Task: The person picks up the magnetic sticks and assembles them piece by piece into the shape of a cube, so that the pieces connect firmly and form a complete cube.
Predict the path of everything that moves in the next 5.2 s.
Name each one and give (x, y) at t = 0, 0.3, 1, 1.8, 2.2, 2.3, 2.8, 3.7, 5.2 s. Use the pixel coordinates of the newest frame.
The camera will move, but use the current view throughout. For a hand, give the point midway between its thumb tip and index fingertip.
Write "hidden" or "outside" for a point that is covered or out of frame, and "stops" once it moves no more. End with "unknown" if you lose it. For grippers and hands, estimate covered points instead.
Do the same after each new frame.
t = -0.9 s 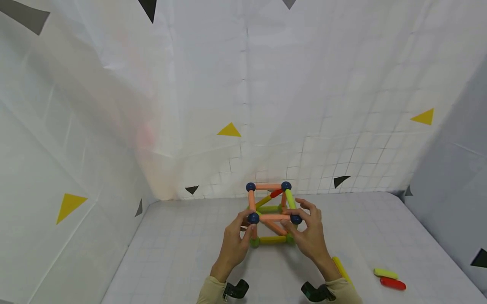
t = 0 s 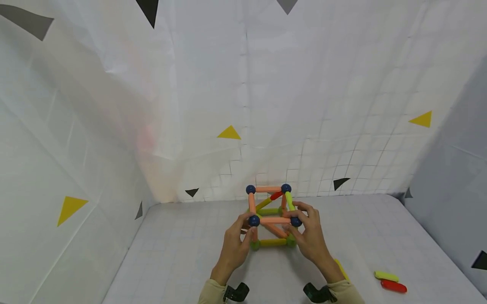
long yellow magnetic stick: (343, 271) (343, 271) (343, 271) (348, 282) (346, 279) (340, 269) (296, 248) (272, 233) (270, 232)
right hand: (289, 221) (296, 217) (337, 263) (350, 279) (347, 275) (343, 268) (301, 248) (275, 232) (375, 256)

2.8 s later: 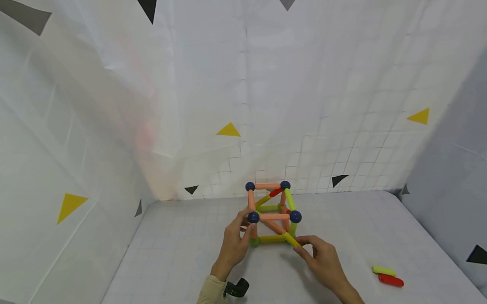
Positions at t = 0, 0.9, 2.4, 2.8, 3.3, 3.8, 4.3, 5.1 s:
long yellow magnetic stick: (295, 244) (271, 229) stops
short lime magnetic stick: (384, 271) (384, 271) (384, 271) (383, 272) (375, 265) (327, 248) (292, 246) (286, 240)
right hand: (300, 244) (274, 228) (373, 252) (383, 273) (374, 263) (327, 248) (293, 244) (285, 238)

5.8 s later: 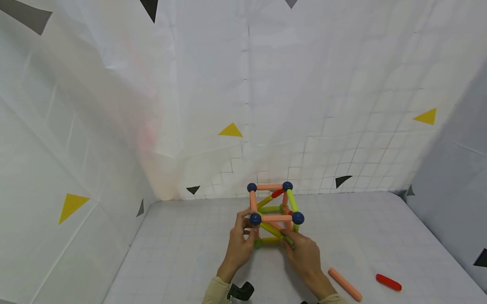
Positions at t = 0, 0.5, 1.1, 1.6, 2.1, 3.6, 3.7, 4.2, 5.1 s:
long salmon magnetic stick: (345, 285) (345, 285) (345, 285) (341, 282) (337, 280) (284, 193) (280, 195) (266, 204) (266, 206)
right hand: (286, 237) (285, 235) (288, 238) (323, 267) (330, 274) (296, 184) (291, 186) (280, 193) (279, 194)

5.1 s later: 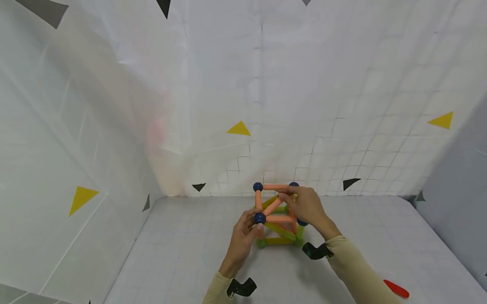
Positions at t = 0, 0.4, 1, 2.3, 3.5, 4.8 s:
short red magnetic stick: (396, 289) (396, 289) (396, 289) (375, 266) (302, 188) (290, 190)
right hand: (285, 195) (312, 194) (373, 259) (373, 256) (306, 189) (295, 191)

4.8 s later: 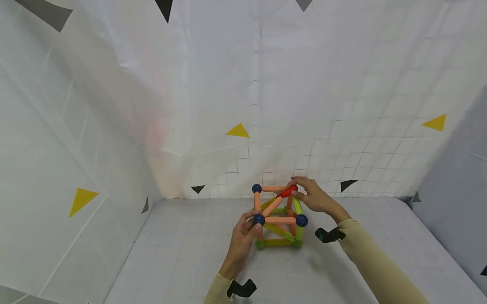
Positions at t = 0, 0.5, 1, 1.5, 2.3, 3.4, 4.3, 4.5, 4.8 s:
short red magnetic stick: (289, 191) (295, 183) (301, 178) (293, 182) (285, 192) stops
right hand: (294, 193) (299, 184) (306, 175) (297, 181) (289, 192) (286, 198) (297, 188) stops

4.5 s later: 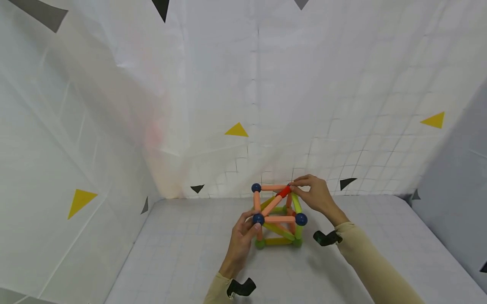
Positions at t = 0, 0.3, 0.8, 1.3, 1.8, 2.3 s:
right hand: (296, 187) (294, 188) (293, 190) (299, 187) (303, 210) unknown

